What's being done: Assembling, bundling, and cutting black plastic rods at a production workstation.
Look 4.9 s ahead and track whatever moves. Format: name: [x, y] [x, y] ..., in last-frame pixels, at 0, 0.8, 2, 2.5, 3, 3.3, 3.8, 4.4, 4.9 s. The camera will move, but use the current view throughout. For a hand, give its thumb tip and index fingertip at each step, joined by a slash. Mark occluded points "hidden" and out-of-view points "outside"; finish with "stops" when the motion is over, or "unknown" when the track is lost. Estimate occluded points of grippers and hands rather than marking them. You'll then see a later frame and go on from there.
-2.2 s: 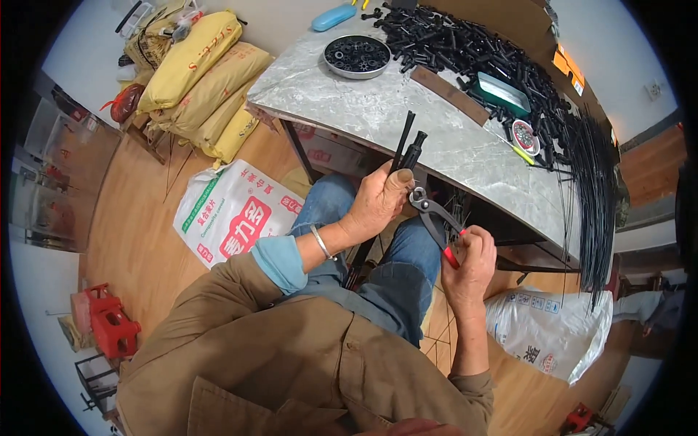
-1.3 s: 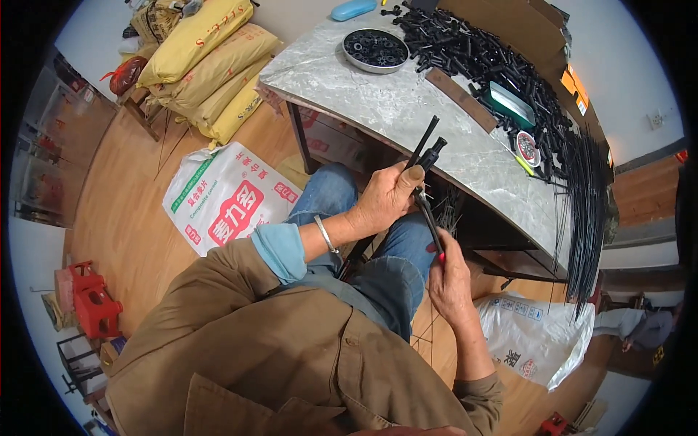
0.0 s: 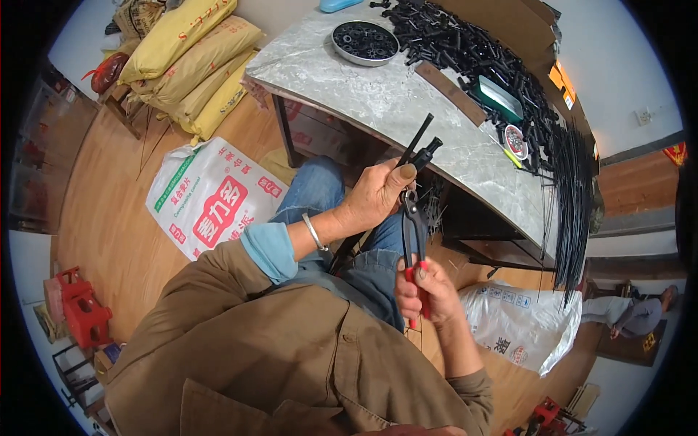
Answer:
red-handled end-cutting pincers: [414, 251] [417, 252] [427, 233] [461, 222] [436, 227] [428, 244] [434, 231] [417, 253] [392, 280]
left hand: [414, 171]/[412, 186] [413, 173]/[413, 196] [423, 171]/[416, 187] [423, 164]/[411, 192] [433, 173]/[416, 189] [437, 181]/[418, 194] [420, 162]/[417, 187] [421, 169]/[411, 188] [416, 162]/[407, 185]
right hand: [418, 271]/[401, 268] [412, 259]/[402, 278] [422, 254]/[432, 253] [469, 249]/[483, 231] [437, 256]/[450, 244] [425, 264]/[427, 255] [438, 261]/[436, 257] [424, 283]/[423, 270] [388, 291]/[394, 289]

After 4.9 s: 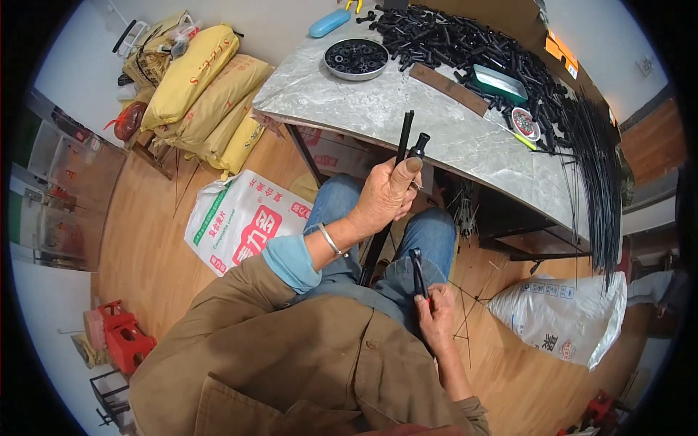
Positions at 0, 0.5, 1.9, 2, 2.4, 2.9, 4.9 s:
red-handled end-cutting pincers: [421, 286] [464, 233] [439, 249] [452, 233] [447, 252] [438, 251] [522, 116]
bundle of thin black rods: [389, 198] [396, 199] [391, 206] [392, 205] [394, 204] [393, 203] [408, 183]
left hand: [412, 161]/[413, 187] [421, 161]/[421, 186] [418, 173]/[422, 198] [415, 170]/[421, 196] [418, 172]/[423, 200] [416, 169]/[424, 200] [425, 145]/[434, 175]
right hand: [417, 297]/[424, 294] [456, 259]/[466, 250] [445, 288]/[446, 277] [456, 266]/[462, 251] [449, 288]/[452, 275] [437, 264]/[421, 263] [524, 125]/[532, 128]

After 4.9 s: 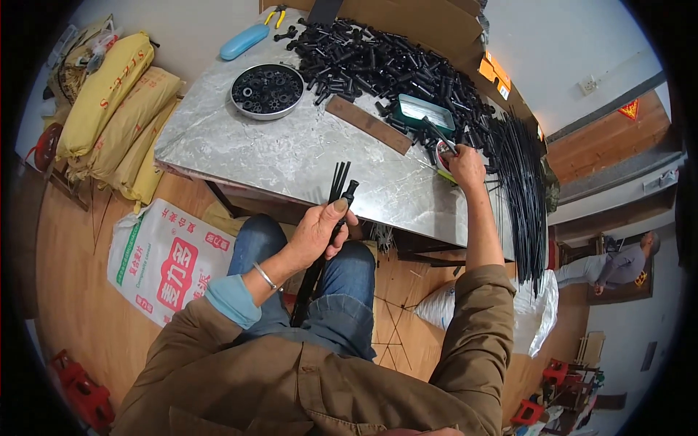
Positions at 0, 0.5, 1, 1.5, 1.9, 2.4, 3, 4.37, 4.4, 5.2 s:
red-handled end-cutting pincers: [446, 144] [455, 131] [403, 230] [379, 241] [377, 239] [372, 242] [371, 242] [350, 313] [351, 314] [356, 307]
bundle of thin black rods: [324, 240] [335, 245] [329, 248] [318, 259] [316, 259] [315, 258] [315, 258] [306, 255] [307, 255] [301, 259]
left hand: [341, 200]/[351, 226] [359, 209]/[363, 233] [347, 215]/[361, 223] [335, 226]/[349, 227] [332, 224]/[348, 225] [332, 222]/[345, 225] [331, 223]/[345, 225] [318, 217]/[340, 250] [319, 218]/[341, 251] [313, 213]/[332, 245]
right hand: [448, 154]/[455, 155] [455, 147]/[459, 150] [380, 229]/[372, 236] [352, 240]/[341, 237] [351, 237]/[340, 236] [350, 237]/[337, 230] [348, 236]/[338, 237] [348, 315]/[335, 312] [350, 319]/[335, 314] [355, 309]/[342, 298]

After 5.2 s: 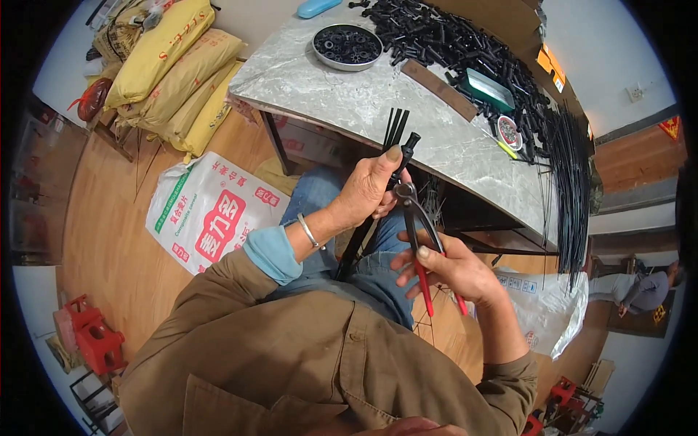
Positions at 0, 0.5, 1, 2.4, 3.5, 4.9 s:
red-handled end-cutting pincers: [425, 242] [435, 240] [455, 139] [458, 146] stops
bundle of thin black rods: [374, 194] [384, 197] [380, 105] [391, 231] [390, 208] [376, 201]
left hand: [394, 148]/[403, 187] [407, 155]/[413, 189] [417, 94]/[403, 100] [422, 209]/[429, 202] [429, 169]/[418, 181] [351, 60]/[341, 58]
right hand: [421, 247]/[405, 240] [424, 251]/[417, 250] [438, 144]/[460, 144] [392, 217]/[404, 208] [403, 191]/[403, 192] [390, 181]/[389, 179]

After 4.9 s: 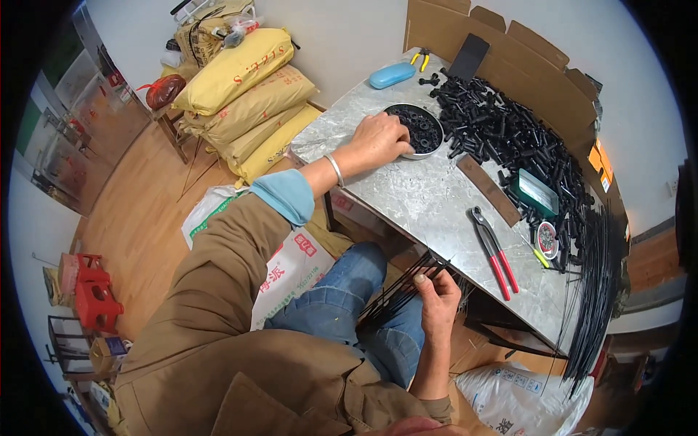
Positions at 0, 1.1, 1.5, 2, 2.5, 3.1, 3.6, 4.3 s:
bundle of thin black rods: [401, 292] [410, 285] [411, 296] [412, 300] [415, 303] [421, 306] [423, 313] [416, 309]
small black plastic ring: hidden [443, 232] [446, 254] [447, 256] [452, 265] [462, 263] [465, 277] [465, 267]
left hand: [410, 145]/[401, 141] [449, 218]/[445, 230] [448, 245]/[450, 253] [450, 247]/[452, 247] [455, 254]/[456, 257] [462, 270]/[467, 259] [461, 279]/[468, 275] [466, 279]/[465, 263]
right hand: [420, 276]/[419, 274] [424, 269]/[421, 269] [428, 277]/[423, 276] [430, 280]/[426, 281] [430, 283]/[427, 284] [444, 283]/[435, 287] [443, 289]/[438, 299] [437, 277]/[432, 289]

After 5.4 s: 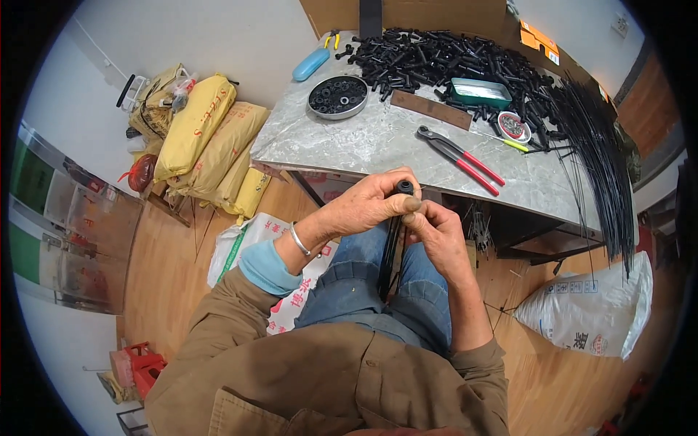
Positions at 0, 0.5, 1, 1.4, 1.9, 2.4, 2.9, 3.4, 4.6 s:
red-handled end-cutting pincers: [460, 157] [460, 157] [460, 157] [460, 157] [476, 147] [454, 211] [439, 241] [432, 233] [423, 245]
bundle of thin black rods: [392, 242] [384, 237] [378, 242] [373, 238] [367, 239] [373, 242] [372, 243] [361, 245] [358, 248]
left hand: [418, 203]/[414, 207] [387, 169]/[405, 198] [389, 179]/[404, 202] [375, 176]/[404, 199] [375, 168]/[404, 202] [383, 168]/[409, 197] [392, 172]/[411, 201] [372, 167]/[399, 202] [370, 167]/[399, 208]
right hand: [406, 214]/[407, 224] [413, 187]/[417, 177] [416, 181]/[423, 189] [434, 177]/[437, 180] [472, 160]/[483, 163] [474, 225]/[479, 208] [448, 268]/[445, 248] [440, 260]/[437, 245] [416, 253]/[416, 267]

